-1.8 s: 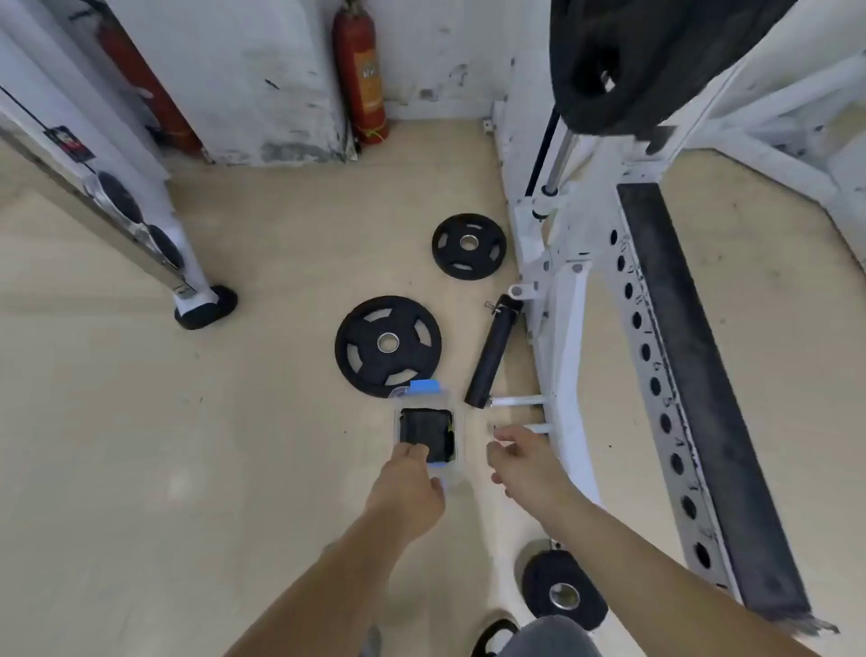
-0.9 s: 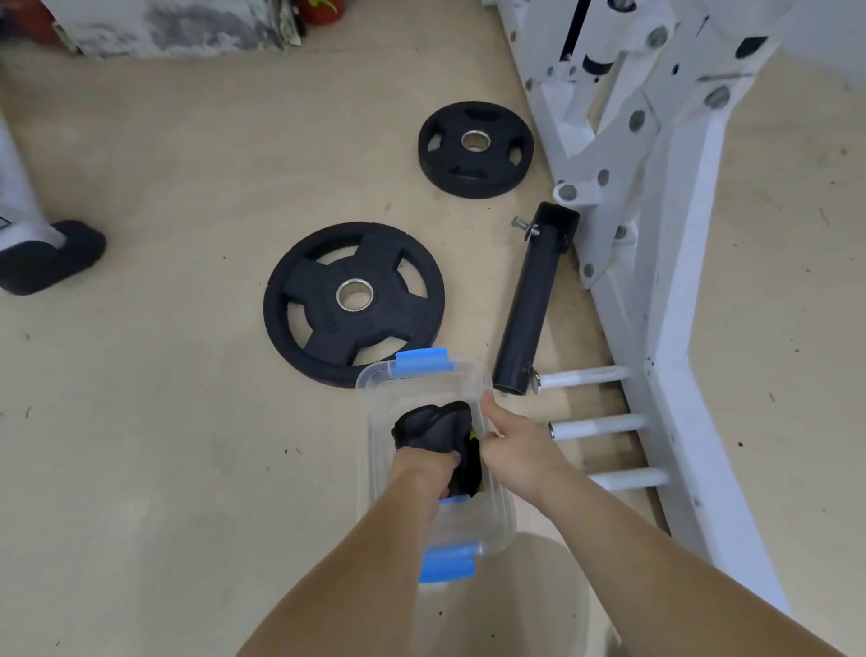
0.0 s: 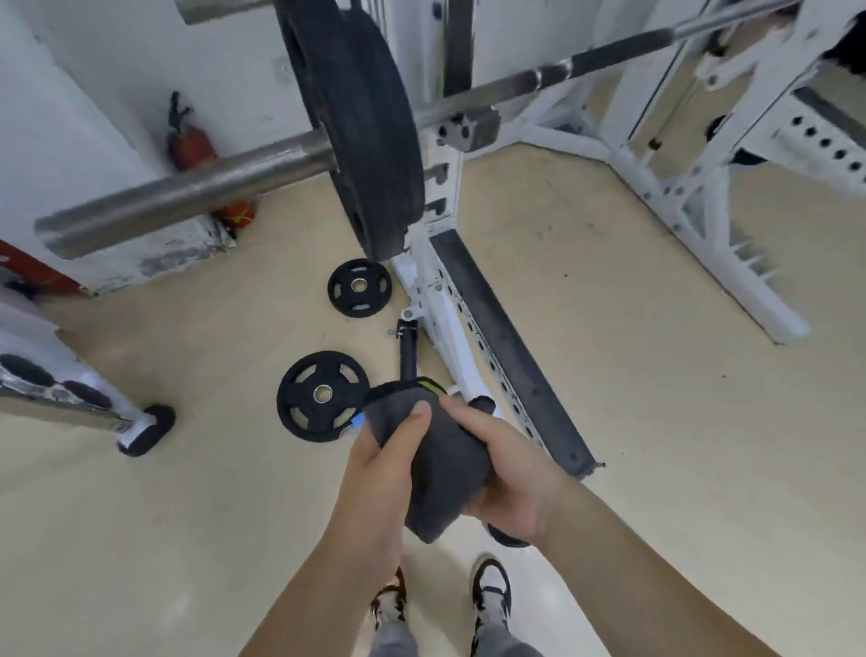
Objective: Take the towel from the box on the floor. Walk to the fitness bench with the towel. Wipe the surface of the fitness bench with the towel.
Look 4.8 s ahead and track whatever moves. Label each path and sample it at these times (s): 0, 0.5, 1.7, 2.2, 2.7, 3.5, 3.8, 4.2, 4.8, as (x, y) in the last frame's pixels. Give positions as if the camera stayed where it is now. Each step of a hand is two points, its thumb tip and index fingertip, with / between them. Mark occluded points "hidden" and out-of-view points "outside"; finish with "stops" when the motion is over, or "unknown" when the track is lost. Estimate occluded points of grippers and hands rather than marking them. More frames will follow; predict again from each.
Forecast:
dark grey towel: (433, 458) outside hidden hidden hidden hidden hidden hidden hidden
left hand: (425, 406)/(435, 397) outside unknown
right hand: (437, 403)/(417, 419) outside unknown

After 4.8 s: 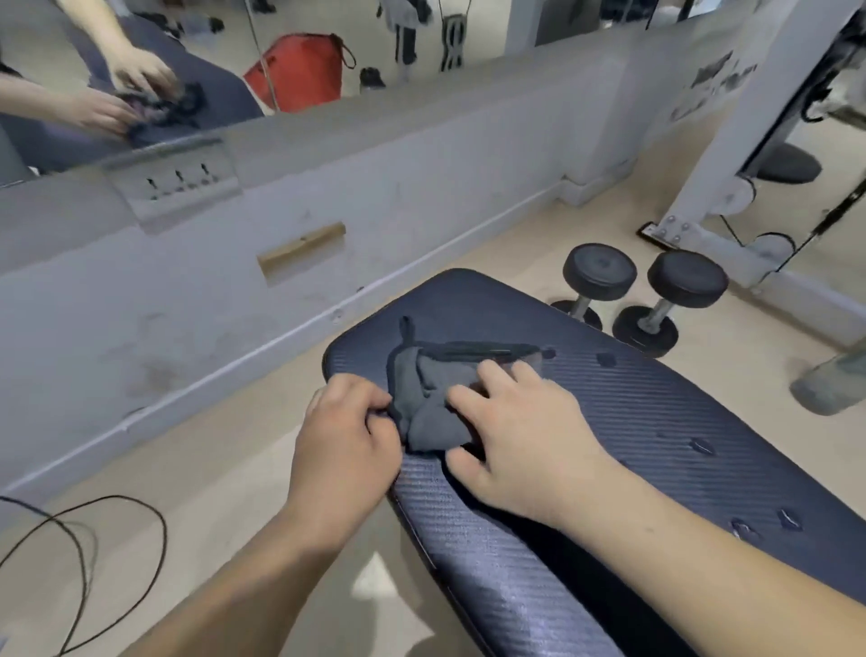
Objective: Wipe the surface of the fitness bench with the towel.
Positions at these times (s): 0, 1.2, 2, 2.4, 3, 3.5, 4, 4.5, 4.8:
dark grey towel: (451, 393) (446, 460) (583, 334) (504, 494) (574, 474) (554, 544) (591, 496) (699, 435) (725, 439)
left hand: (369, 419)/(391, 410) (363, 437)/(379, 396) (417, 449)/(435, 421) (412, 447)/(434, 425) (426, 466)/(462, 436) (489, 500)/(533, 462) (618, 571)/(623, 492) (782, 479)/(728, 449) (753, 487)/(731, 452)
right hand: (459, 453)/(473, 419) (475, 534)/(449, 465) (595, 360)/(600, 338) (535, 581)/(504, 495) (599, 534)/(580, 457) (556, 601)/(534, 512) outside/(834, 567) outside outside

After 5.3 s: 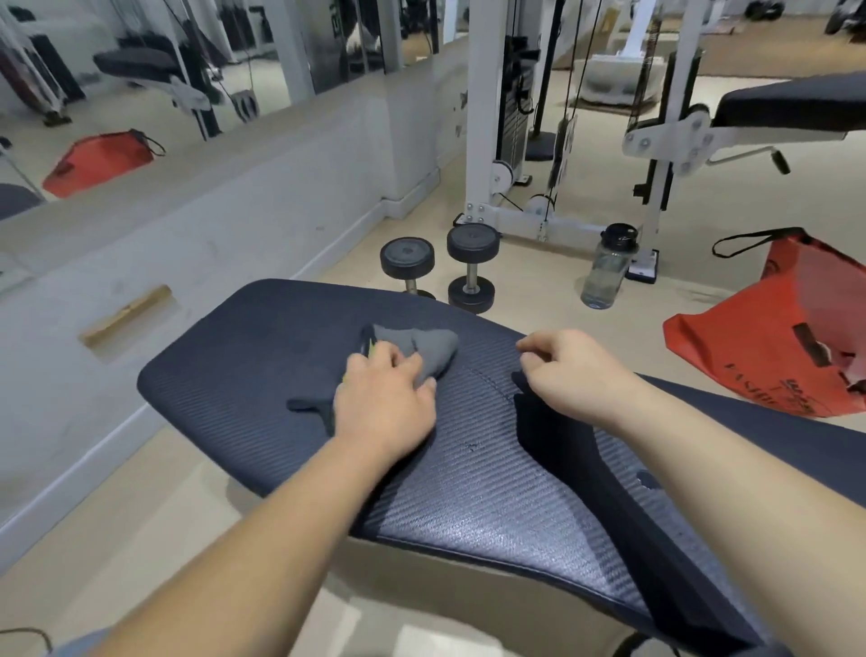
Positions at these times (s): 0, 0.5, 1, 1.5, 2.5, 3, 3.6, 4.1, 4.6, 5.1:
dark grey towel: (403, 363) (348, 416) (385, 441) (352, 461) (446, 375) (603, 407) (605, 383) (572, 428) (596, 487) (696, 515)
left hand: (431, 378)/(418, 363) (384, 441)/(366, 418) (409, 491)/(406, 455) (334, 448)/(360, 423) (482, 388)/(470, 370) (638, 438)/(634, 396) (620, 410)/(619, 372) (611, 461)/(595, 414) (639, 545)/(624, 482) (812, 593)/(745, 536)
right hand: (531, 356)/(516, 348) (475, 367)/(469, 379) (436, 419)/(435, 427) (372, 506)/(354, 457) (646, 427)/(631, 412) (755, 425)/(730, 424) (783, 428)/(736, 402) (729, 439)/(688, 421) (688, 470)/(644, 441) (774, 506)/(694, 442)

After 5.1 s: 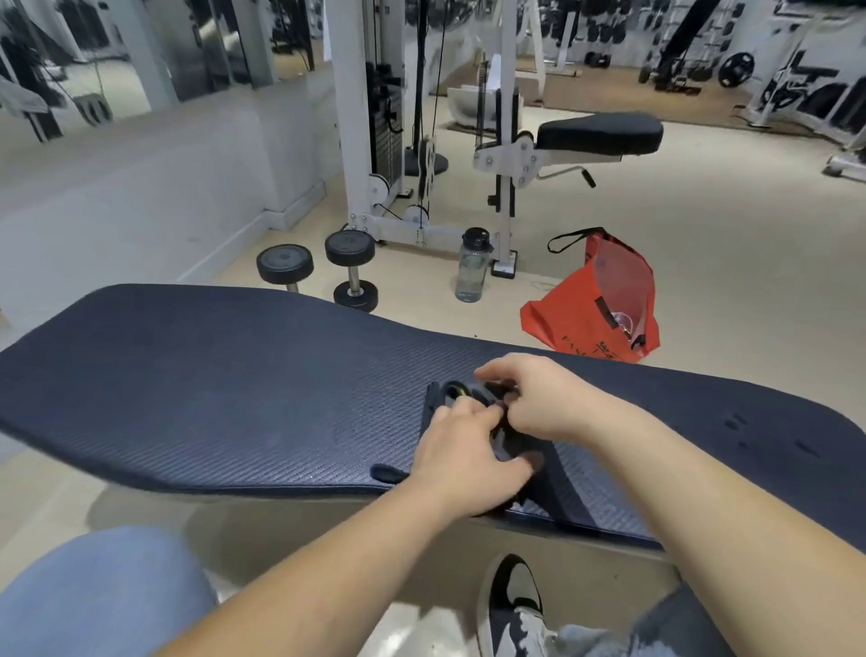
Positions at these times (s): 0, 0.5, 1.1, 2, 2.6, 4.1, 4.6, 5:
dark grey towel: (476, 420) (477, 443) (569, 466) (617, 473) (774, 449) (741, 423) (833, 487) (853, 442)
left hand: (532, 449)/(508, 429) (435, 406)/(463, 392) (491, 410)/(517, 391) (575, 456)/(587, 447) (689, 465)/(696, 452) (622, 427)/(646, 407) (696, 461)/(720, 422) (667, 440)/(681, 404)
right hand: (519, 403)/(479, 372) (516, 437)/(480, 410) (605, 506)/(618, 479) (640, 513)/(655, 492) (810, 479)/(818, 456) (749, 445)/(767, 458) outside (821, 463)/(825, 440)

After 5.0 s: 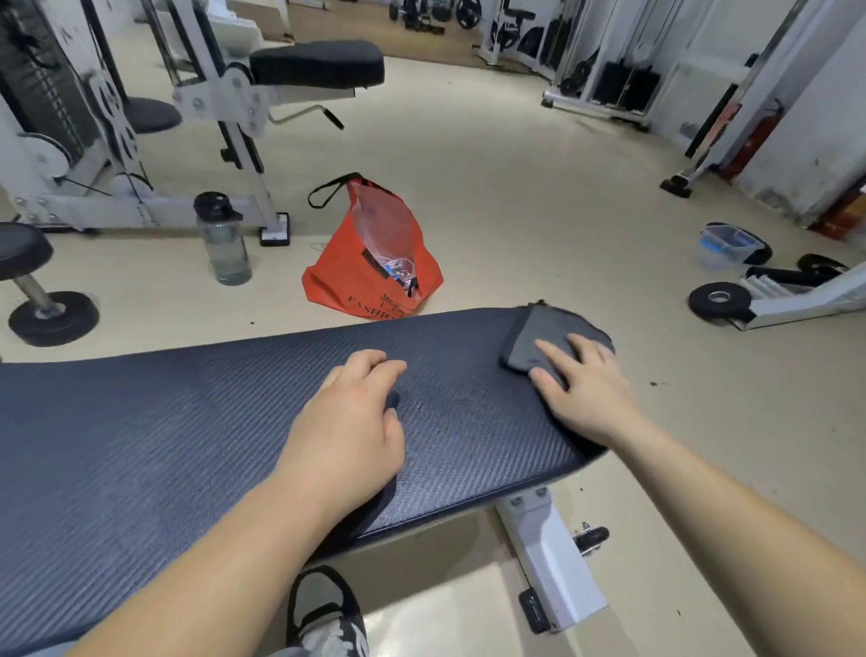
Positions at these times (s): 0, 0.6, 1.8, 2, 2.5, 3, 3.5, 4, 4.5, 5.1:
dark grey towel: (552, 341) (464, 389) (517, 376) (433, 346) (365, 359) (314, 404) (218, 481) (100, 514) outside outside
left hand: (390, 409)/(401, 362) (506, 440)/(484, 367) (506, 408)/(519, 369) (459, 394)/(453, 349) (374, 415)/(383, 368) (328, 467)/(343, 406) (190, 553)/(238, 477) (31, 609)/(107, 524) outside outside
right hand: (533, 370)/(537, 344) (597, 338)/(590, 373) (604, 373)/(595, 359) (600, 361)/(591, 361) (481, 362)/(483, 386) (387, 391)/(409, 401) (252, 389)/(257, 403) (165, 373)/(189, 400) outside/(9, 422) (17, 369)/(28, 398)

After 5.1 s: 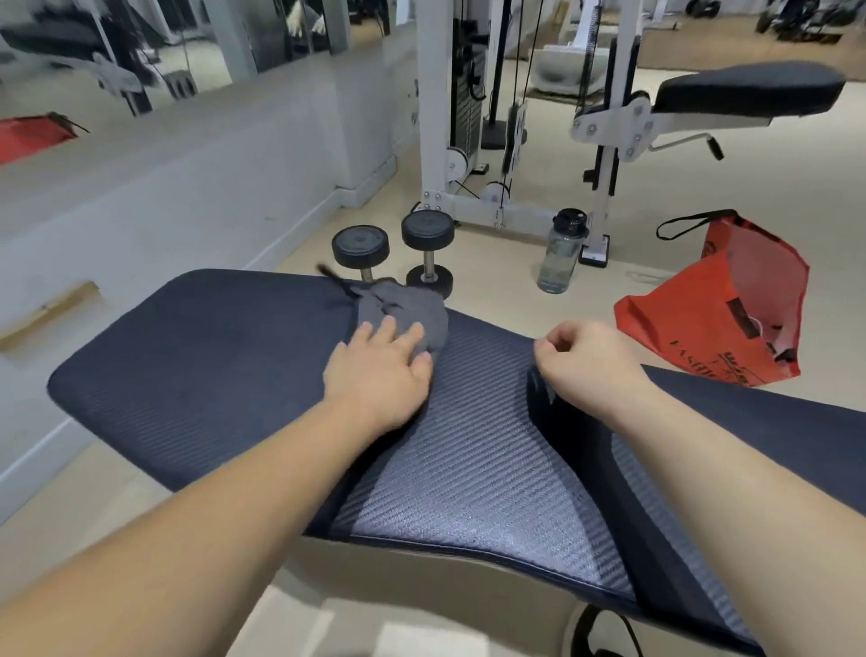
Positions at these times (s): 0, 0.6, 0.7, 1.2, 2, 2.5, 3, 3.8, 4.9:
dark grey towel: (399, 320) (415, 400) (374, 377) (479, 361) (372, 352) (221, 386) (105, 383) (170, 299) (280, 266)
left hand: (425, 352)/(419, 325) (419, 456)/(410, 411) (414, 426)/(401, 392) (506, 410)/(513, 378) (357, 384)/(373, 354) (245, 416)/(247, 385) (144, 404)/(145, 382) (176, 317)/(189, 297) (321, 271)/(324, 270)
right hand: (543, 341)/(544, 366) (489, 368)/(489, 379) (498, 361)/(497, 374) (531, 318)/(528, 339) (460, 346)/(460, 361) (350, 364)/(361, 385) (240, 392)/(245, 391) (305, 296)/(326, 313) (385, 290)/(390, 304)

